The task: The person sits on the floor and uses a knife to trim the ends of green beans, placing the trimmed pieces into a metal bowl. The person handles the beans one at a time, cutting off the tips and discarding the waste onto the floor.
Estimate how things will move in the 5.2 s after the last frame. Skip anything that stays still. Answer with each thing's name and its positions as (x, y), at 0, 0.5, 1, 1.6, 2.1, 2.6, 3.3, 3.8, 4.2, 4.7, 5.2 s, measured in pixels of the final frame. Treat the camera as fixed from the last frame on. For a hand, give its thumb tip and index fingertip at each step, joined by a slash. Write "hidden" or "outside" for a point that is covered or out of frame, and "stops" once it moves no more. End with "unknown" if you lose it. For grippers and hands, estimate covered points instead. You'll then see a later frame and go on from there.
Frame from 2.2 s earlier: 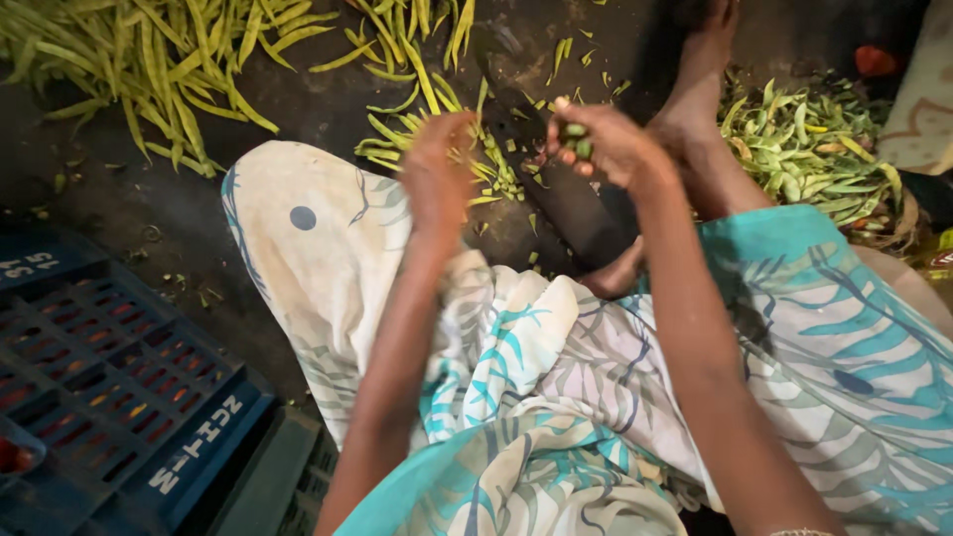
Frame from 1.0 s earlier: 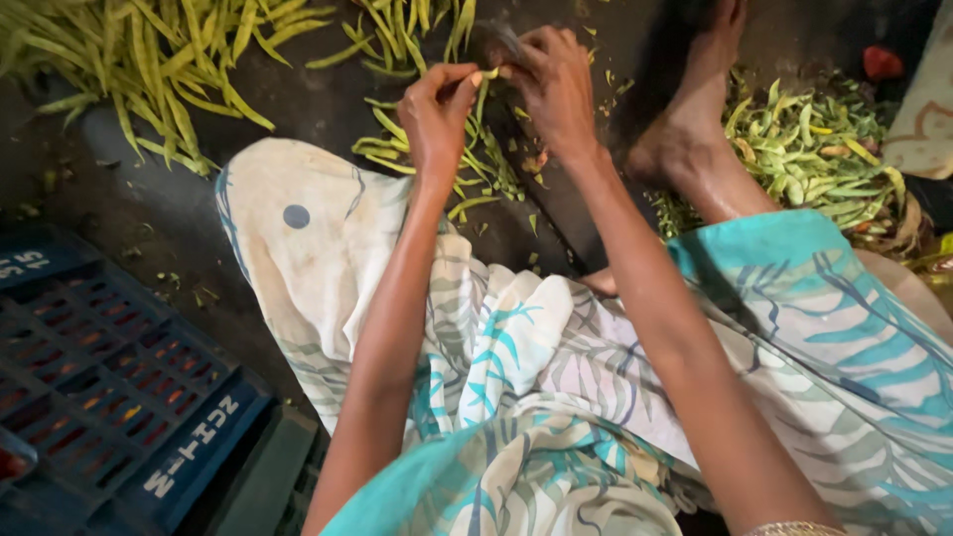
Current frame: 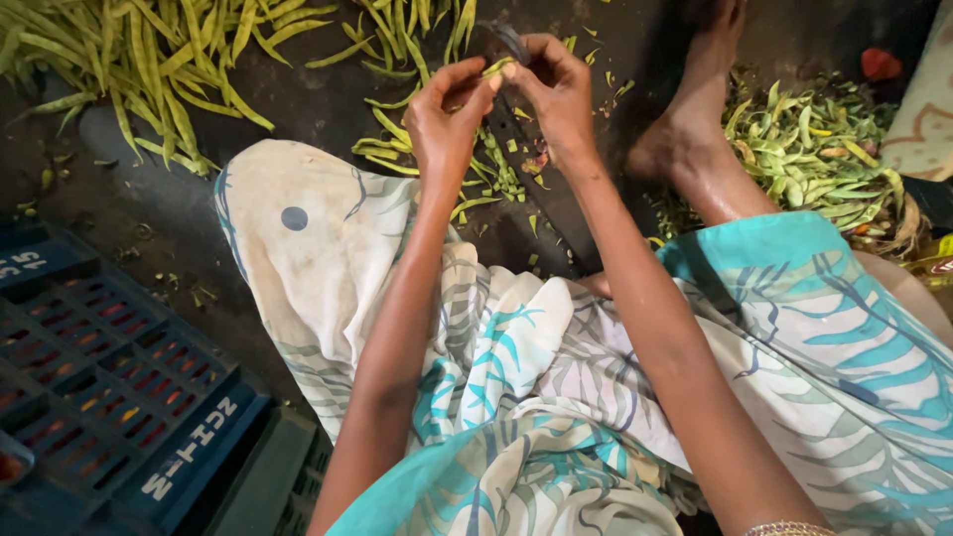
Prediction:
green bean: (497, 69) (502, 90) (496, 78) (547, 100) hidden hidden hidden hidden hidden hidden hidden
small bunch of green beans: hidden hidden hidden hidden hidden (441, 115) (457, 126) (475, 123) (469, 126) (387, 110) (314, 81)
left hand: (487, 80)/(478, 65) (479, 106)/(480, 105) (485, 85)/(482, 72) (490, 180)/(481, 169) (432, 115)/(451, 68) (438, 140)/(426, 128) (456, 141)/(453, 129) (459, 156)/(462, 154) (457, 151)/(456, 148) (392, 120)/(412, 117) (329, 82)/(324, 70)
right hand: (506, 69)/(509, 55) (501, 71)/(504, 68) (503, 65)/(501, 61) (569, 81)/(567, 76) (579, 61)/(574, 54) (513, 146)/(508, 122) (522, 103)/(532, 96) (489, 129)/(492, 118) (468, 143)/(475, 126) (462, 149)/(457, 122) (440, 147)/(438, 126)

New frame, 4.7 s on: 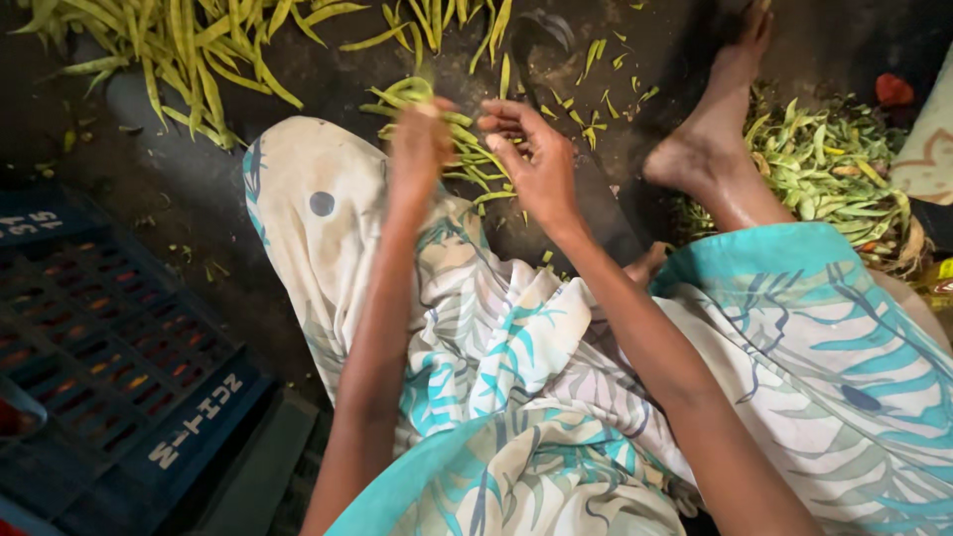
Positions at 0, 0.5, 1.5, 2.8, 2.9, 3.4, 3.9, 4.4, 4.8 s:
small bunch of green beans: (418, 98) (351, 63) (375, 79) (472, 142) (472, 146) (421, 103) (399, 90) (400, 92) (389, 87)
left hand: (423, 108)/(442, 107) (366, 66)/(362, 53) (387, 85)/(392, 71) (469, 146)/(473, 131) (467, 150)/(468, 134) (420, 116)/(431, 113) (399, 102)/(420, 105) (401, 103)/(422, 101) (391, 100)/(413, 94)
right hand: (492, 141)/(490, 113) (466, 139)/(467, 118) (492, 144)/(497, 139) (479, 138)/(484, 121) (478, 139)/(483, 129) (474, 138)/(481, 121) (481, 150)/(484, 145) (495, 147)/(489, 130) (480, 136)/(475, 142)

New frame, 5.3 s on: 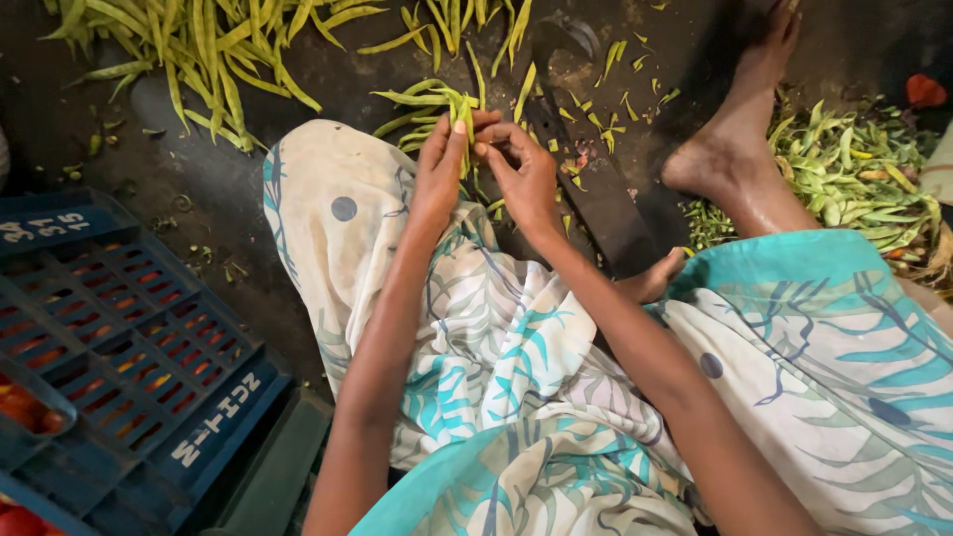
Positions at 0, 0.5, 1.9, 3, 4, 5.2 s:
small bunch of green beans: (463, 119) (515, 138) (540, 110) (524, 77) (560, 74) (542, 73)
left hand: (460, 122)/(486, 118) (518, 157)/(505, 156) (536, 130)/(516, 72) (514, 92)/(523, 78) (552, 82)/(550, 72) (537, 68)/(533, 60)
right hand: (482, 147)/(482, 139) (524, 143)/(514, 131) (560, 115)/(549, 106) (604, 72)/(587, 74) (572, 75)/(568, 56) (554, 56)/(549, 41)

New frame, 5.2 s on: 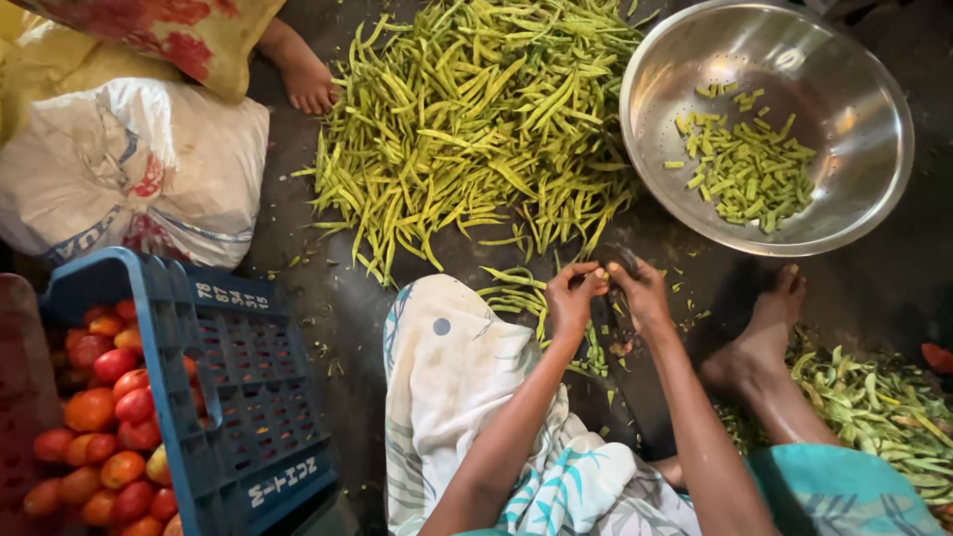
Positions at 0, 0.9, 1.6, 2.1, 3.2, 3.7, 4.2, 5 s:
small bunch of green beans: (602, 274) (591, 278) (588, 278) (610, 288) (604, 267) (655, 320) hidden hidden
green bean: hidden hidden hidden hidden hidden hidden (584, 304) (589, 282)
left hand: (598, 270)/(596, 264) (589, 276)/(585, 266) (589, 281)/(585, 272) (603, 292)/(603, 278) (595, 272)/(595, 265) (576, 374)/(573, 369) (571, 312)/(567, 304) (583, 285)/(585, 282)
right hand: (612, 264)/(609, 255) (613, 274)/(609, 274) (608, 271)/(611, 271) (626, 287)/(611, 281) (611, 268)/(609, 264) (660, 301)/(656, 296) unknown

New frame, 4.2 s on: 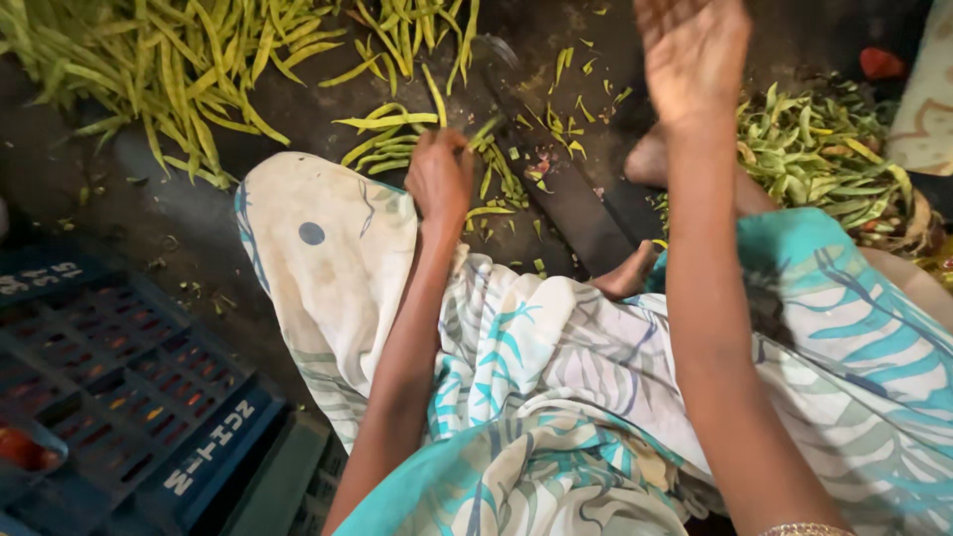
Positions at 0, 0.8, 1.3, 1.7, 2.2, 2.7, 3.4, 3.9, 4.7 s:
green bean: (479, 136) (478, 103) (489, 87) (522, 104) (501, 93) (523, 113) hidden hidden hidden
left hand: (468, 151)/(459, 142) (472, 111)/(473, 106) (465, 106)/(470, 94) (497, 105)/(500, 98) (488, 104)/(490, 96) (503, 137)/(500, 125) (398, 142)/(398, 133) (401, 138)/(396, 132) (474, 101)/(472, 90)

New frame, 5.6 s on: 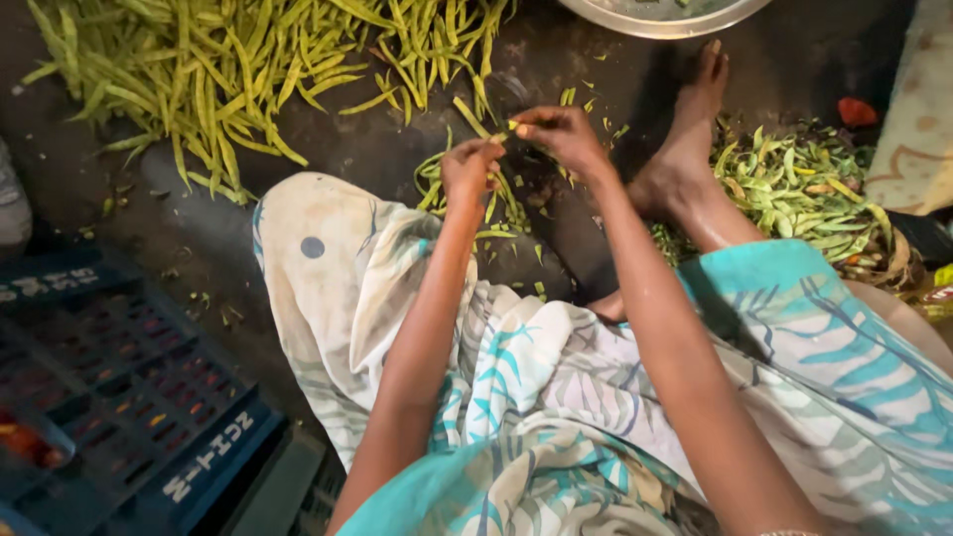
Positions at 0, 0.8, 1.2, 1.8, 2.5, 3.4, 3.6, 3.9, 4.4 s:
green bean: (505, 132) (476, 137) (497, 132) (508, 136) (501, 144) (591, 83) hidden hidden hidden
green bean: hidden hidden hidden hidden hidden hidden hidden (491, 161) (485, 111)
left hand: (493, 147)/(493, 150) (474, 133)/(466, 132) (488, 144)/(485, 125) (492, 140)/(494, 125) (485, 149)/(486, 133) (461, 154)/(470, 135) (461, 132)/(466, 114) (484, 160)/(482, 150) (485, 113)/(480, 103)
right hand: (520, 135)/(516, 121) (515, 122)/(517, 121) (525, 122)/(520, 120) (534, 126)/(525, 123) (531, 132)/(522, 132) (640, 72)/(615, 66) (712, 22)/(665, 11) (528, 140)/(530, 114) (520, 110)/(517, 92)

